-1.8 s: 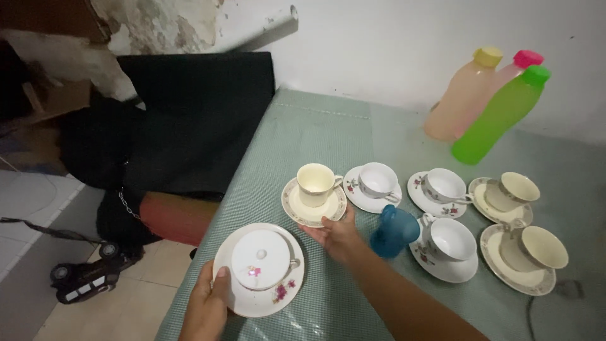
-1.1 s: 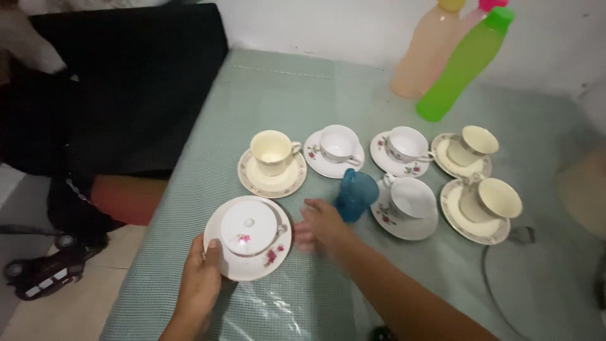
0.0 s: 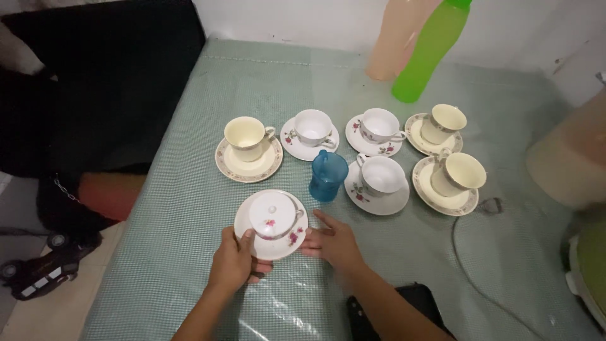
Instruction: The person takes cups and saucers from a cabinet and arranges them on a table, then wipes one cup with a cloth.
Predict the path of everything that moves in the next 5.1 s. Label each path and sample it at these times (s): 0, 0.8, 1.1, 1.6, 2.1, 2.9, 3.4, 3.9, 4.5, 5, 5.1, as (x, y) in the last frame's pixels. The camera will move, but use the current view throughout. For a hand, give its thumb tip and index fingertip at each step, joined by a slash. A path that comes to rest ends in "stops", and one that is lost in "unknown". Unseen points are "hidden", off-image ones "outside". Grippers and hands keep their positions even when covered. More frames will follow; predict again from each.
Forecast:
white lidded cup and saucer with pink flowers: (272, 222) (287, 244) stops
left hand: (251, 228)/(246, 233) (197, 266)/(163, 230) outside unknown
right hand: (306, 232)/(315, 214) (318, 262)/(316, 224) outside unknown

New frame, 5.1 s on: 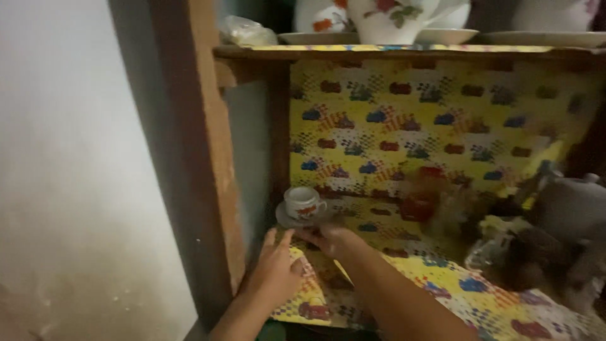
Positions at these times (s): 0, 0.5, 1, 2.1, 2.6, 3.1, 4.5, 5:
white teacup with orange flowers: (302, 206) (363, 228) outside hidden hidden hidden hidden hidden
white saucer with pink flower: (301, 217) (361, 241) outside hidden hidden hidden hidden hidden
small white cup lid with pink flower: (301, 195) (364, 213) outside hidden hidden hidden hidden hidden
left hand: (300, 261)/(287, 232) (331, 260)/(305, 233) outside unknown
right hand: (308, 212)/(305, 211) (382, 247)/(367, 245) outside unknown

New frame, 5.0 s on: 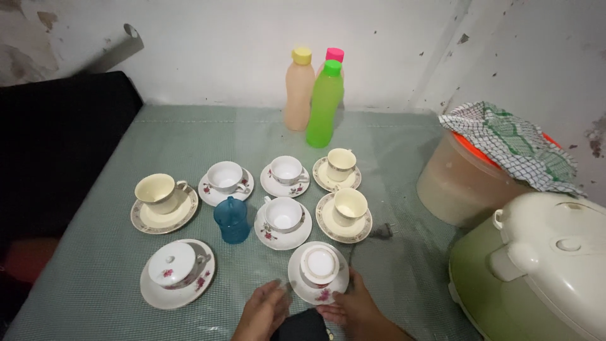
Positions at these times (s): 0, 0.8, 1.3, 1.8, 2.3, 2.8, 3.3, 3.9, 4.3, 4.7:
white saucer with pink flower: (318, 277) (405, 279) stops
small white cup lid with pink flower: (319, 262) hidden hidden hidden (319, 264) (311, 262) (314, 256) (319, 249) (323, 243) (308, 244)
green and white checkered cloth: (511, 144) (511, 144) (517, 135) (367, 201) (368, 251) (365, 262) (341, 214) (324, 251) (338, 250) (327, 248)
left hand: (280, 288)/(278, 286) (385, 223)/(377, 210) (371, 220)/(361, 208) (370, 226)/(349, 207) (338, 272)/(313, 244) (324, 277)/(309, 245) (309, 203)/(309, 200) (281, 217)/(315, 213) (299, 220)/(322, 216) (289, 220)/(313, 219)
right hand: (330, 287)/(344, 271) (503, 191)/(499, 164) (507, 159)/(519, 137) (415, 204)/(411, 178) (372, 248)/(371, 231) (374, 242)/(377, 223) (361, 204)/(356, 190) (348, 278)/(337, 255) (352, 242)/(345, 213) (344, 252)/(330, 220)

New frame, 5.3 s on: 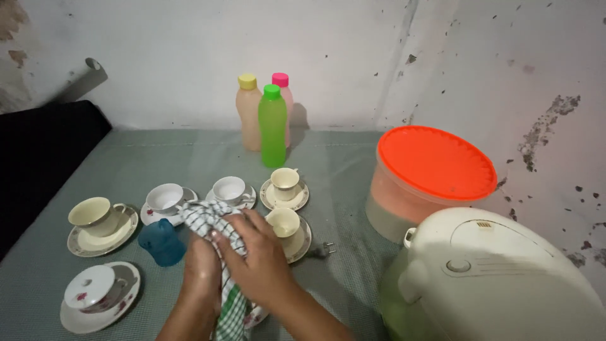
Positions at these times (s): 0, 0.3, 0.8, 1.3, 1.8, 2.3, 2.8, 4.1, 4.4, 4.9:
white teacup with orange flowers: (241, 288) (241, 288) (241, 288) (241, 288) (241, 288) (247, 292) (247, 277) (224, 246) (232, 255) (229, 248)
small white cup lid with pink flower: (224, 261) (229, 260) (237, 259) (236, 259) (280, 257) hidden hidden (291, 299) stops
green and white checkered cloth: (220, 256) (246, 268) (253, 260) (266, 268) (305, 267) (302, 285) (298, 282) (244, 288) (270, 307) (265, 287)
left hand: (195, 226)/(226, 226) (216, 229)/(241, 251) (214, 242)/(240, 252) (204, 251)/(230, 239) (247, 242)/(266, 233) (262, 312)/(239, 266) (259, 297)/(238, 261) (214, 216)/(241, 233) (223, 222)/(253, 243) (224, 214)/(250, 240)
right hand: (220, 235)/(231, 219) (241, 222)/(255, 223) (246, 233)/(249, 233) (267, 239)/(265, 243) (297, 247)/(289, 248) (308, 303)/(313, 282) (295, 281)/(306, 269) (247, 265)/(219, 247) (258, 273)/(223, 269) (259, 269)/(238, 255)

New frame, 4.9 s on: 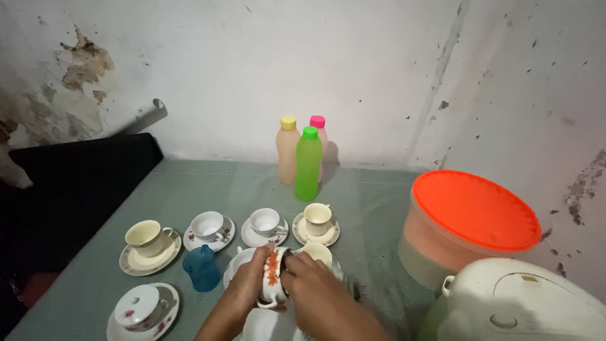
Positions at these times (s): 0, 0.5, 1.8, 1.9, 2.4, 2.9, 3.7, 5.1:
white teacup with orange flowers: (274, 276) (276, 274) (289, 260) (280, 255) (281, 254) (283, 263) (285, 258) (290, 241)
green and white checkered cloth: (305, 318) (301, 298) (314, 278) (317, 274) (294, 257) (296, 264) (332, 282) (303, 300)
left hand: (268, 243)/(288, 270) (266, 243)/(289, 258) (273, 232)/(290, 236) (263, 232)/(281, 233) (266, 231)/(286, 236) (254, 230)/(291, 236) (249, 235)/(279, 239) (272, 227)/(285, 225)
right hand: (298, 299)/(279, 283) (280, 304)/(287, 274) (332, 233)/(329, 232) (340, 226)/(337, 224) (284, 249)/(300, 227) (287, 254)/(296, 237) (344, 249)/(336, 242) (278, 256)/(283, 239)

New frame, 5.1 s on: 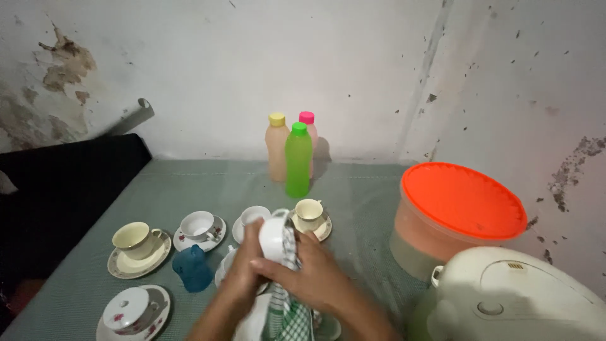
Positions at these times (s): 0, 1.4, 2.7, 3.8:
white teacup with orange flowers: (276, 239) (349, 295) stops
white saucer with pink flower: (258, 323) (258, 323) (263, 335) (268, 308)
green and white checkered cloth: (290, 298) (363, 336) (279, 315) (287, 296)
left hand: (258, 225)/(272, 223) (297, 267)/(313, 280) (248, 311)/(244, 309) (255, 289)/(258, 288)
right hand: (263, 255)/(269, 237) (361, 302)/(367, 318) (280, 325)/(282, 303) (286, 302)/(288, 279)

